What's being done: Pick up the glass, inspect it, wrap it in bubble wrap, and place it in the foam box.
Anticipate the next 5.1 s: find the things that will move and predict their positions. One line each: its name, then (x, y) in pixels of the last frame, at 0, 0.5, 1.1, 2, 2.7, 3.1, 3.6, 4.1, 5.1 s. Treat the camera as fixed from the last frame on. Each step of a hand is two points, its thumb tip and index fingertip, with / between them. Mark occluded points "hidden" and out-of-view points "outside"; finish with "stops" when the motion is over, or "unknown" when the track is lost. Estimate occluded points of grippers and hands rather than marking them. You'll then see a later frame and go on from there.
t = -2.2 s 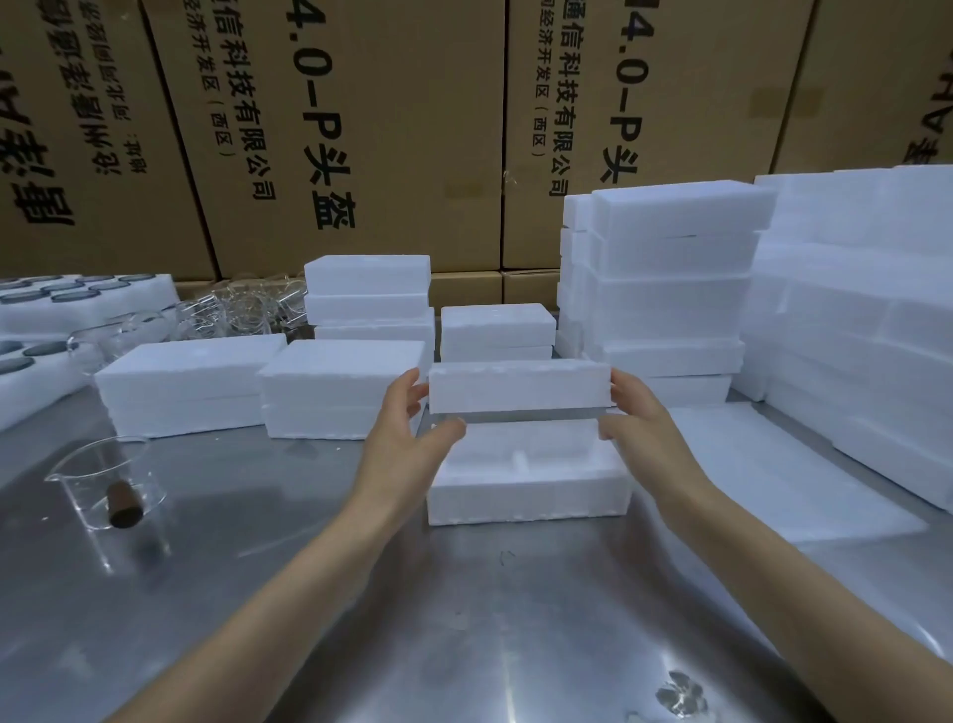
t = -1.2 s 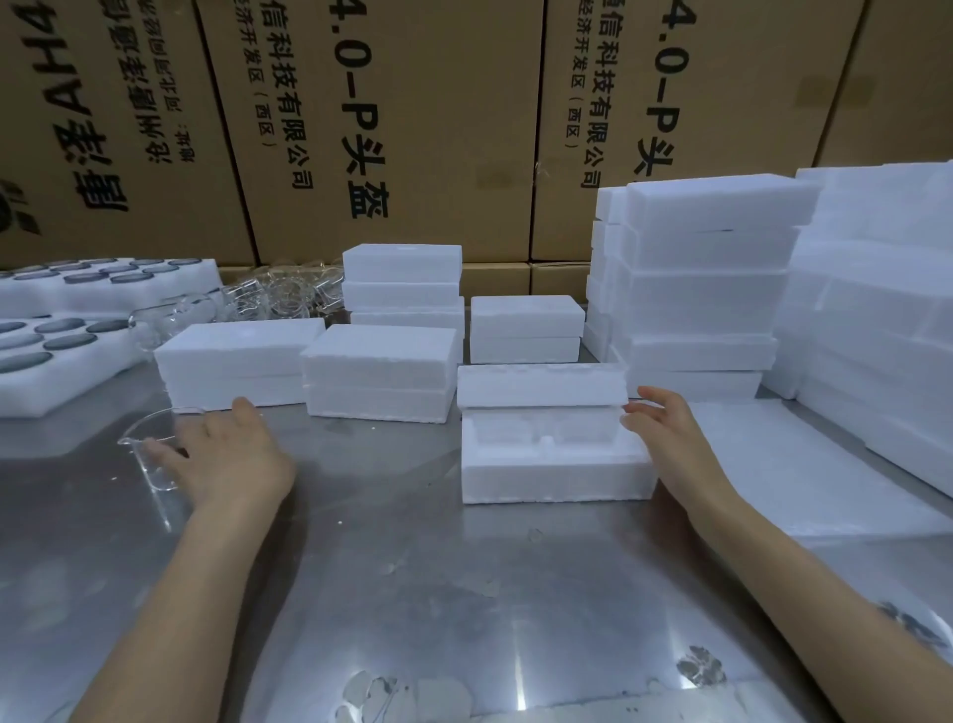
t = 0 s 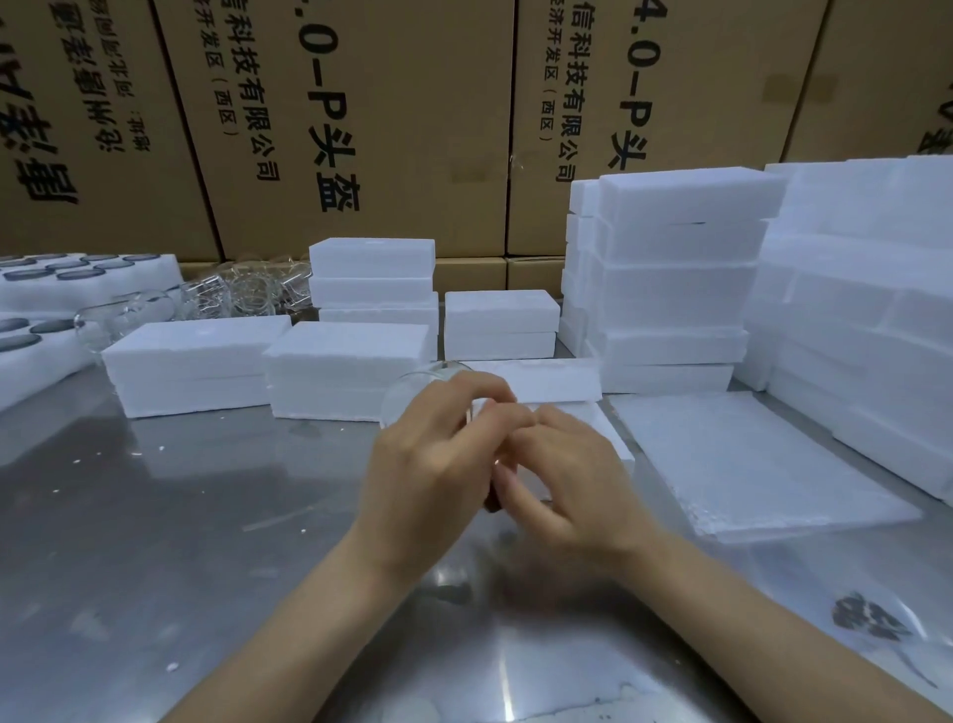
glass cup with wooden handle: (432, 405) (434, 416) (467, 401) (487, 388) (470, 398) (455, 415) (498, 372) (480, 396) (525, 371)
left hand: (477, 412)/(511, 416) (478, 412)/(509, 409) (519, 401)/(473, 333) (460, 362)/(481, 333) (525, 413)/(464, 358) (451, 356)/(453, 371) (527, 425)/(474, 326) (532, 402)/(492, 342) (525, 407)/(497, 333)
right hand: (493, 457)/(495, 473) (475, 474)/(498, 476) (513, 420)/(491, 418) (543, 400)/(518, 414) (531, 412)/(510, 415) (514, 423)/(499, 424) (561, 365)/(535, 404) (529, 394)/(525, 417) (567, 375)/(552, 406)

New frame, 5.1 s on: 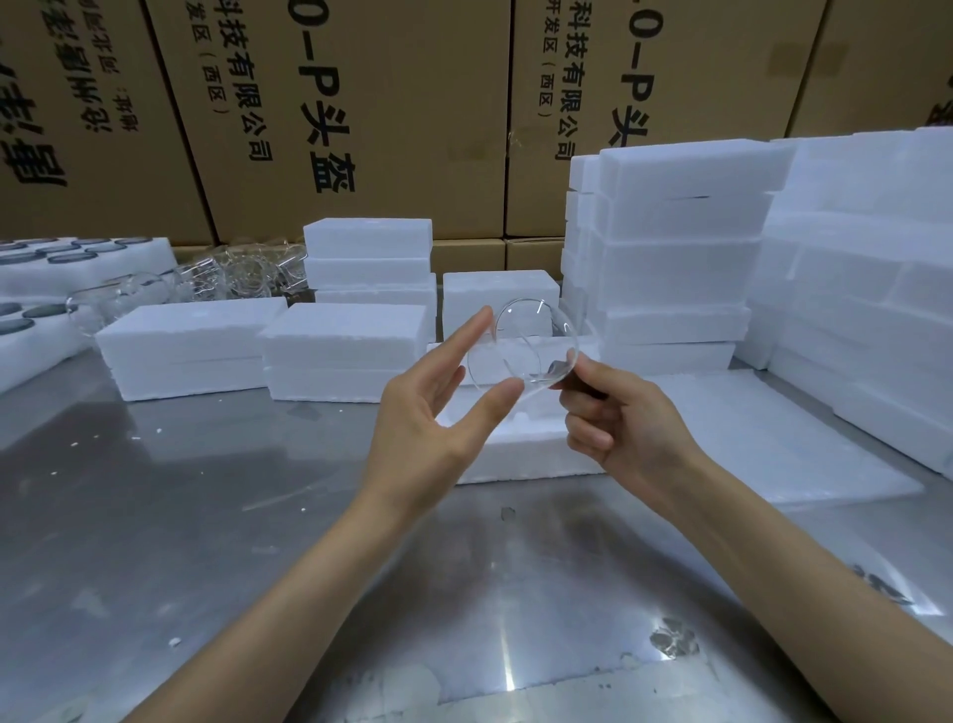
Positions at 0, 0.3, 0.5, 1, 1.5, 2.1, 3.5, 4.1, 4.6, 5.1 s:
glass cup with wooden handle: (524, 346) (515, 367) (528, 356) (482, 388) (486, 384) (483, 373) (510, 344) (525, 357) (527, 354) (547, 345)
left hand: (524, 382)/(496, 308) (477, 339)/(488, 327) (518, 377)/(503, 320) (546, 398)/(474, 352) (466, 319)/(456, 323) (515, 380)/(474, 309) (529, 393)/(478, 300) (528, 394)/(486, 293) (512, 389)/(482, 306) (533, 386)/(453, 273)
right hand: (567, 352)/(552, 383) (557, 359)/(569, 396) (564, 357)/(566, 389) (540, 372)/(549, 408) (534, 377)/(535, 385) (527, 366)/(574, 422) (555, 355)/(494, 372) (529, 375)/(527, 358) (549, 357)/(513, 354) (579, 347)/(523, 360)

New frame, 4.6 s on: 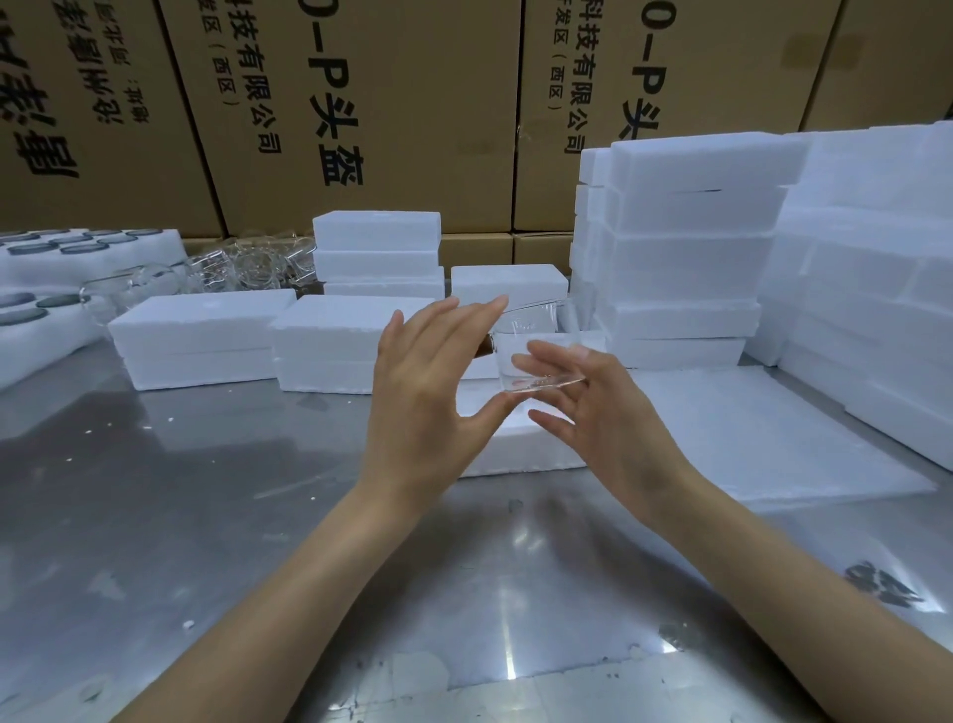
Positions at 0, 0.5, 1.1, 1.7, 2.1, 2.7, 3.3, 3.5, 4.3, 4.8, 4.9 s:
glass cup with wooden handle: (538, 346) (559, 337) (521, 336) (527, 367) (529, 386) (523, 430) (520, 442) stops
white foam box base: (524, 438) (524, 438) (524, 438) (524, 438) (524, 438) (514, 409) (518, 397) (501, 404) stops
bubble wrap pouch: (773, 431) (773, 431) (773, 431) (773, 431) (773, 431) (773, 431) (773, 431) (773, 431) (723, 323) (529, 399) (525, 384)
left hand: (522, 381)/(493, 298) (544, 378)/(465, 264) (521, 378)/(486, 288) (526, 401)/(485, 304) (543, 425)/(508, 336) (530, 481)/(514, 399) (519, 481)/(508, 428) (525, 480)/(516, 421) (521, 400)/(509, 378) (457, 373)/(489, 359) (452, 366)/(471, 349)
right hand: (560, 350)/(523, 346) (590, 339)/(533, 352) (566, 338)/(546, 323) (613, 327)/(583, 348) (608, 356)/(585, 372) (583, 398)/(598, 408) (577, 418)/(581, 430) (639, 387)/(649, 401) (738, 313)/(736, 331) (569, 357)/(555, 343) (619, 339)/(594, 307)

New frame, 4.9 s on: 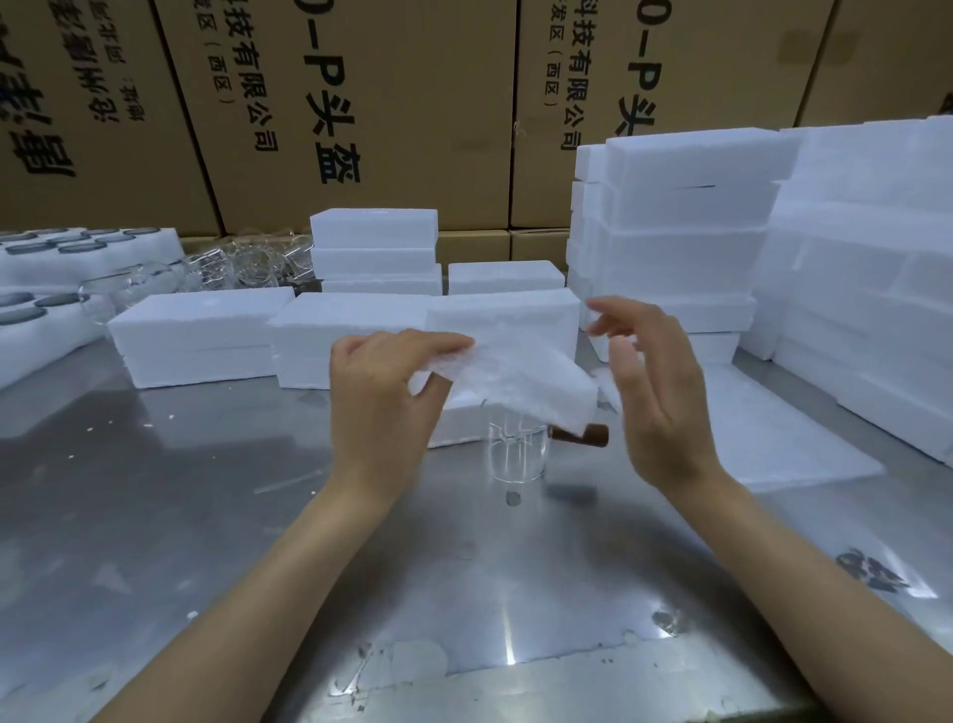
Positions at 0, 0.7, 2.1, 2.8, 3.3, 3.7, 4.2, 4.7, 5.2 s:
glass cup with wooden handle: (517, 440) (517, 440) (517, 440) (505, 412) (506, 411) (497, 404) (502, 390) (517, 366) (514, 357)
bubble wrap pouch: (518, 376) (441, 334) (372, 324) (348, 270) (433, 346) (458, 347) (478, 335) (555, 360) (544, 371)
left hand: (449, 360)/(468, 344) (388, 295)/(398, 364) (341, 290)/(339, 310) (387, 310)/(390, 271) (457, 376)/(473, 374) (455, 333)/(463, 313) (523, 369)/(532, 334) (515, 346)/(509, 270) (463, 315)/(468, 303)
right hand: (613, 333)/(588, 301) (543, 387)/(539, 330) (537, 375)/(554, 367) (551, 379)/(543, 433) (547, 385)/(556, 413) (540, 382)/(546, 406) (527, 370)/(528, 388) (562, 345)/(547, 356) (559, 366)/(545, 361)

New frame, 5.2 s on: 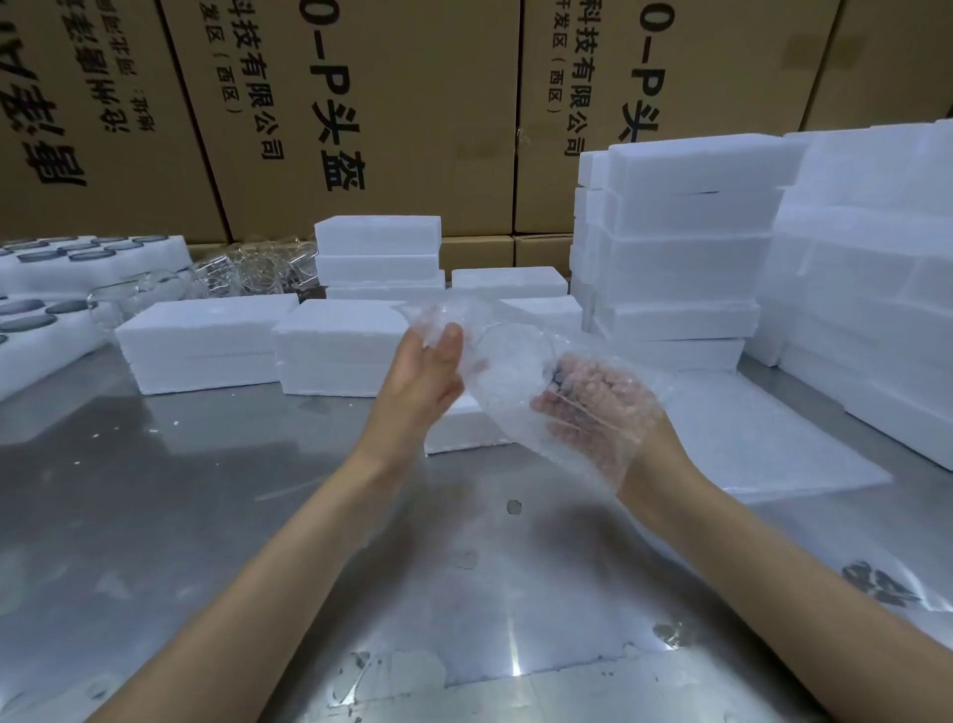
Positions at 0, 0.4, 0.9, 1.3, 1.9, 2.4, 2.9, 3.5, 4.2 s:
glass cup with wooden handle: (515, 365) (526, 375) (516, 376) (501, 389) (457, 340) (511, 402) (531, 453) (524, 454) (503, 457)
bubble wrap pouch: (543, 380) (568, 390) (553, 399) (535, 404) (487, 288) (578, 357) (568, 401) (557, 401) (503, 424)
left hand: (463, 324)/(469, 311) (508, 355)/(532, 371) (477, 337)/(447, 282) (490, 358)/(493, 374) (407, 314)/(469, 337) (482, 365)/(480, 384) (518, 429)/(461, 484) (519, 412)/(517, 407) (540, 424)/(523, 389)
right hand: (561, 374)/(546, 369) (567, 376)/(569, 372) (569, 391)/(561, 392) (551, 386)/(546, 382) (514, 410)/(558, 318) (616, 348)/(605, 318) (577, 362)/(563, 347) (573, 366)/(561, 378) (516, 427)/(499, 405)

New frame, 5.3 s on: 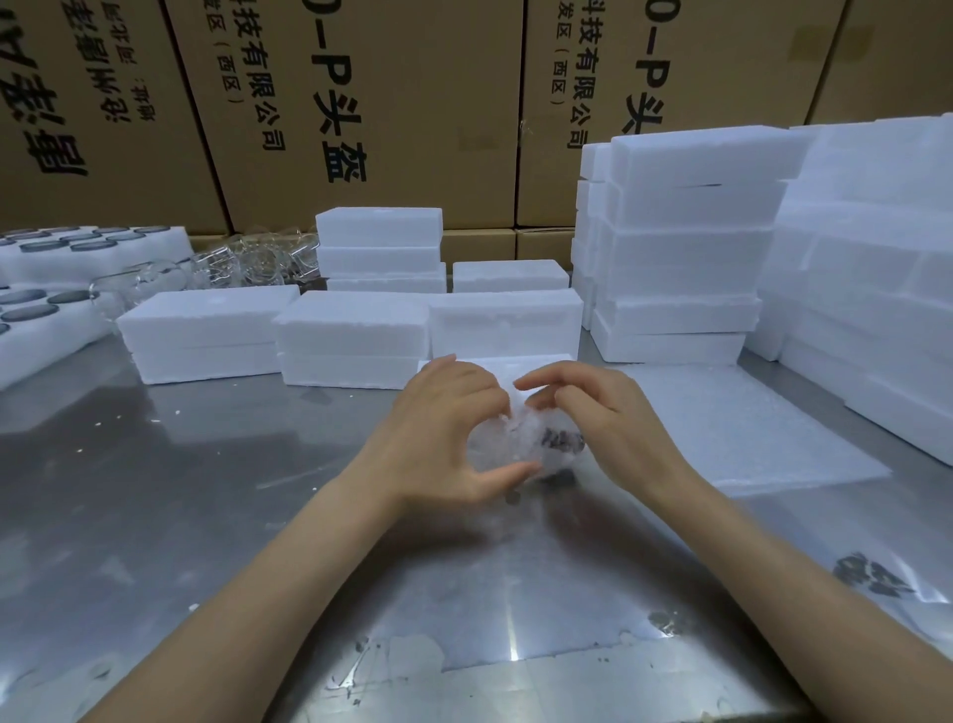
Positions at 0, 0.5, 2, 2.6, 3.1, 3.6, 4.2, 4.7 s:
glass cup with wooden handle: (509, 447) (494, 453) (510, 342) (473, 358) (465, 362) (469, 367) (469, 367) hidden
white foam box lid: (505, 322) (505, 322) (505, 322) (505, 322) (505, 322) (504, 314) (499, 306) (487, 342)
bubble wrap pouch: (518, 444) (499, 452) (513, 342) (477, 358) (472, 362) (477, 367) (477, 367) hidden
left hand: (532, 463)/(494, 431) (523, 443)/(496, 446) (491, 376)/(461, 304) (479, 415)/(439, 326) (475, 389)/(435, 322) (436, 294)/(420, 286) (374, 289)/(414, 286) (413, 326)/(406, 304)
right hand: (562, 390)/(516, 386) (536, 431)/(490, 427) (555, 338)/(554, 336) (504, 351)/(502, 352) (529, 346)/(520, 309) (568, 316)/(579, 285) (612, 272)/(601, 297) (578, 329)/(584, 332)

